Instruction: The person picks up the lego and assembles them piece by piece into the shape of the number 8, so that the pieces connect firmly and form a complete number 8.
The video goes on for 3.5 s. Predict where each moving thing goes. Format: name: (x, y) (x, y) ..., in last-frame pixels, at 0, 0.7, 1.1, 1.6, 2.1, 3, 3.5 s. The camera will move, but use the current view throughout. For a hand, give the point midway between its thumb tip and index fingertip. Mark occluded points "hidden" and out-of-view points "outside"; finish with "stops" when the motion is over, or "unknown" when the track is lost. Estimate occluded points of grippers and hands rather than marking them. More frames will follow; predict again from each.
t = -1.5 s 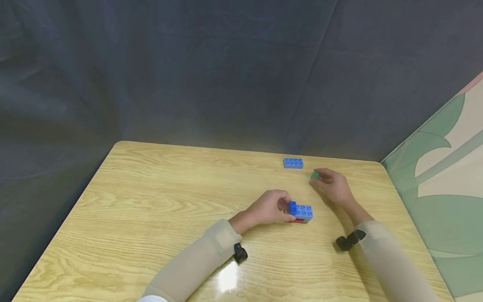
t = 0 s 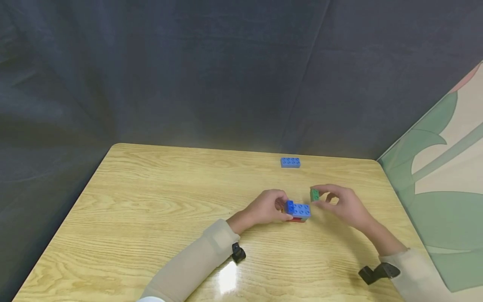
small green lego brick: (315, 195) (310, 206) stops
left hand: (296, 213) (296, 213) (296, 213) (296, 213) (296, 213) (291, 201) (292, 166)
right hand: (318, 197) (313, 208) (312, 208) (313, 209) stops

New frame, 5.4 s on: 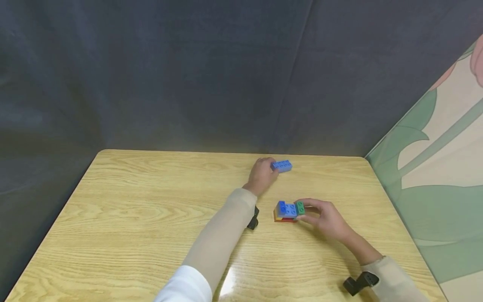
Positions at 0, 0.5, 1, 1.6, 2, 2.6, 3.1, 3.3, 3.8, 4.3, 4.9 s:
long blue 2x4 lego brick: (281, 166) (280, 167) (282, 167) (285, 172) (288, 182) (292, 200) (293, 204) stops
left hand: (282, 165) (281, 165) (281, 165) (284, 172) (286, 182) (290, 200) (292, 207) stops

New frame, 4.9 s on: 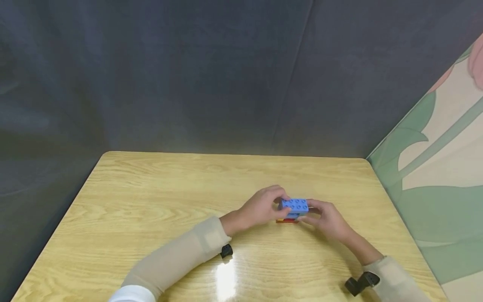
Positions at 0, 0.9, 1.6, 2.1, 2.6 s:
long blue 2x4 lego brick: (295, 206) (294, 205) (293, 200) (291, 191) (286, 187)
left hand: (295, 208) (294, 206) (293, 202) (289, 190) (285, 186)
right hand: (302, 213) (309, 206) (307, 204) (305, 193) (300, 190)

